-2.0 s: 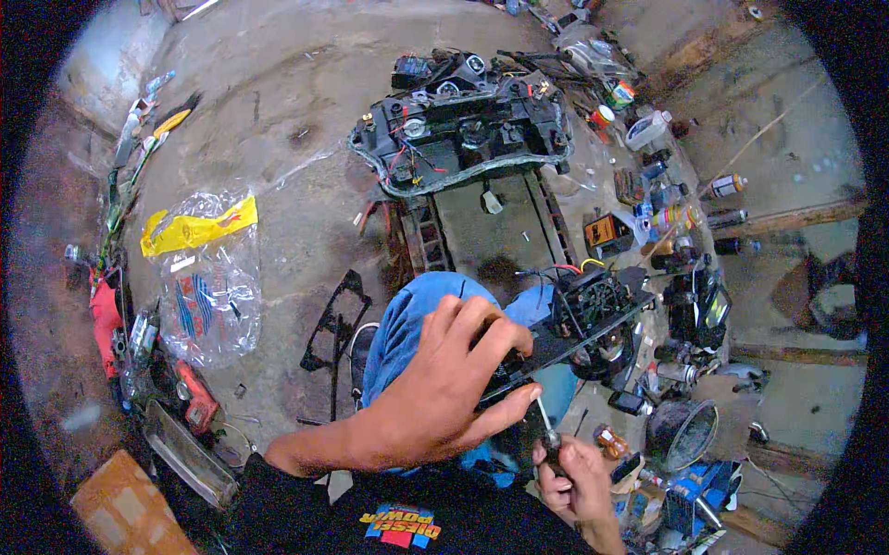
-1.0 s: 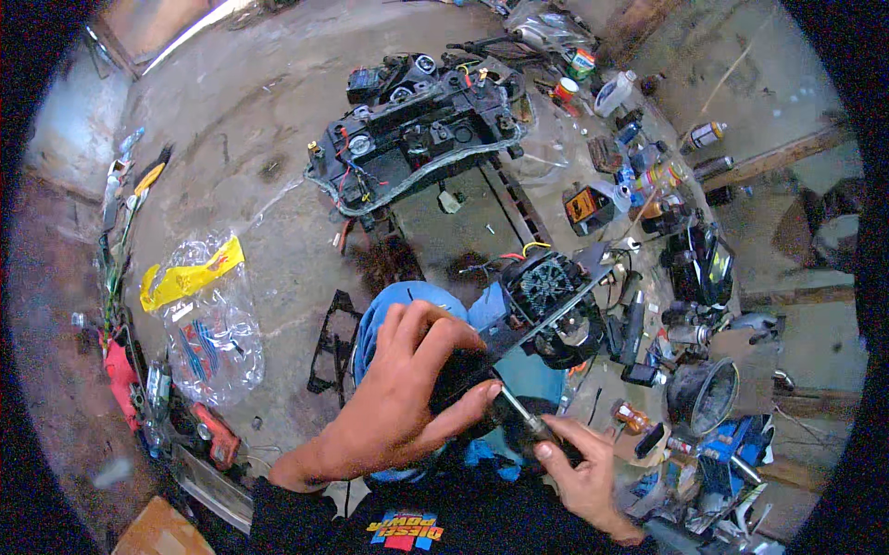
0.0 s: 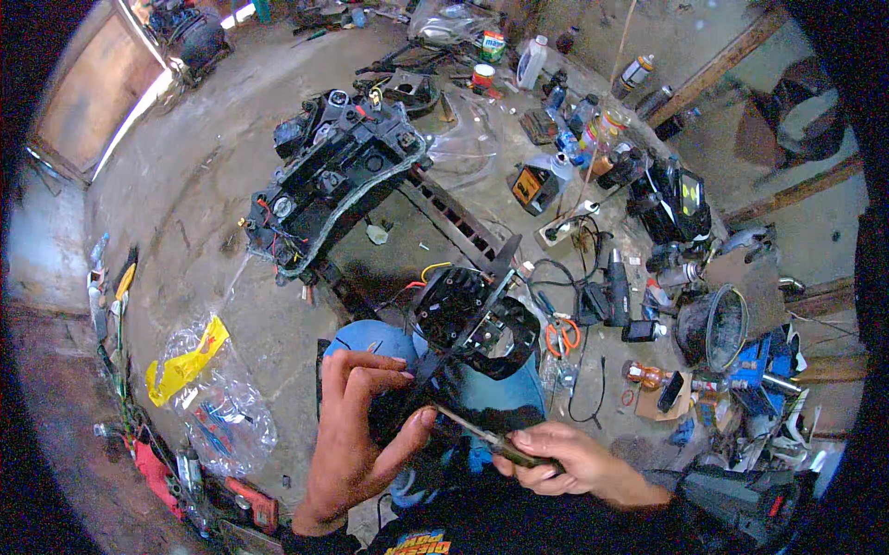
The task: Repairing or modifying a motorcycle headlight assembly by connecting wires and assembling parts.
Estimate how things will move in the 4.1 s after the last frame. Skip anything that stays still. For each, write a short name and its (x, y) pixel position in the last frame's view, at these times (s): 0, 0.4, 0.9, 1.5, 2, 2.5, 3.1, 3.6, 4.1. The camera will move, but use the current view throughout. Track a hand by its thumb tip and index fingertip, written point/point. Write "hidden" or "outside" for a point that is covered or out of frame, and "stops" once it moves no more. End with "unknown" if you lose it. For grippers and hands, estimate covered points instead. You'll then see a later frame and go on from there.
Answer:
black dual projector lamp assembly on bracket: (439, 355) (431, 362) (429, 360) (425, 355) (419, 302) (448, 325) (409, 366) (423, 366) (432, 363)
screwdriver with dark green handle: (500, 444) (578, 404) (569, 416) stops
blue cloth rag: (501, 463) (501, 463) (501, 463) (501, 463) (501, 463) (499, 477) (496, 491) (513, 468) (533, 438)
left hand: (429, 415)/(401, 381) (413, 423)/(384, 384) (384, 413)/(371, 378) (363, 403)/(369, 378) (354, 386)/(352, 352) (365, 379)/(367, 341) (360, 390)/(367, 368) (395, 386)/(400, 368) (394, 382)/(399, 368)
right hand: (514, 435)/(494, 470) (577, 400)/(569, 399) (646, 472)/(642, 470) (526, 435)/(524, 419) (548, 406)/(553, 398) (479, 478)/(480, 467) (475, 501)/(480, 477) (519, 483)/(504, 469) (515, 452)/(508, 453)

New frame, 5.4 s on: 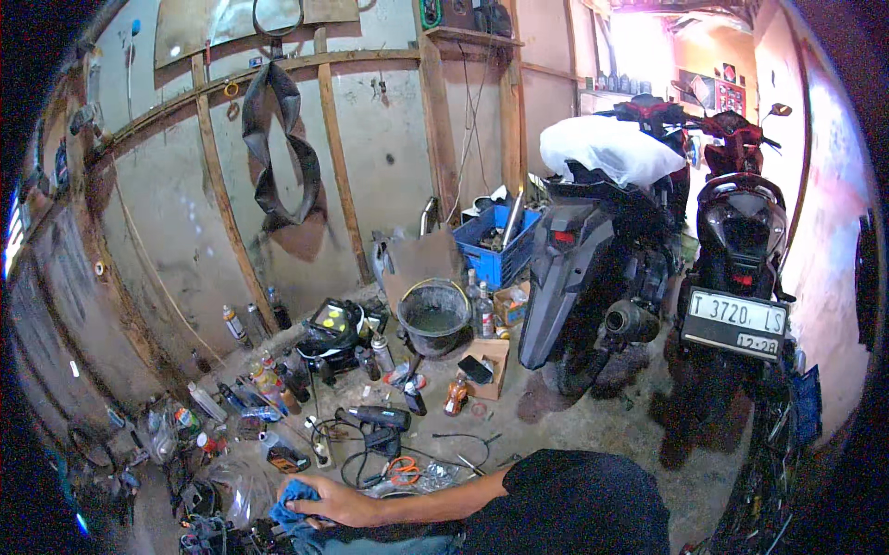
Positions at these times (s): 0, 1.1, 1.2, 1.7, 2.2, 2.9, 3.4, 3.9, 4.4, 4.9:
black dual projector lamp assembly on bracket: (222, 538) hidden hidden outside outside outside outside stops
screwdriver with dark green handle: (469, 465) (469, 465) (469, 465) (469, 465) (469, 465) (437, 444) (315, 524) (304, 538) (321, 537) (318, 541)
blue cloth rag: (294, 502) (296, 490) (305, 496) (365, 535) hidden hidden hidden hidden hidden hidden
right hand: (287, 506)/(285, 508) (276, 493)/(280, 513) (274, 489)/(288, 517) (376, 527)/(359, 545) (424, 459)/(426, 459) (454, 453)/(449, 447) (330, 510)/(308, 509) (314, 516)/(295, 520) (329, 522)/(313, 525) (328, 524)/(308, 532)

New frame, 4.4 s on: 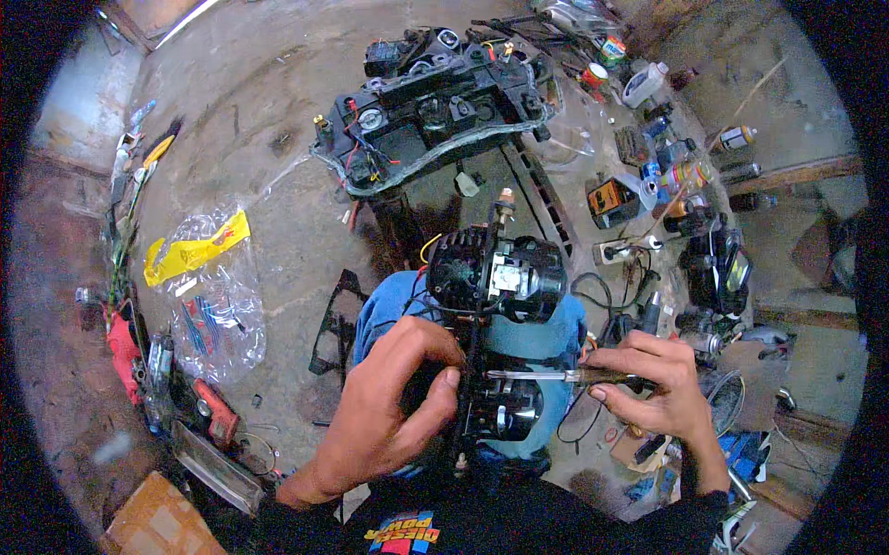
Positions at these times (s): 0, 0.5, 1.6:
right hand: (596, 393)/(592, 361) (596, 400)/(592, 378) (601, 414)/(604, 375)

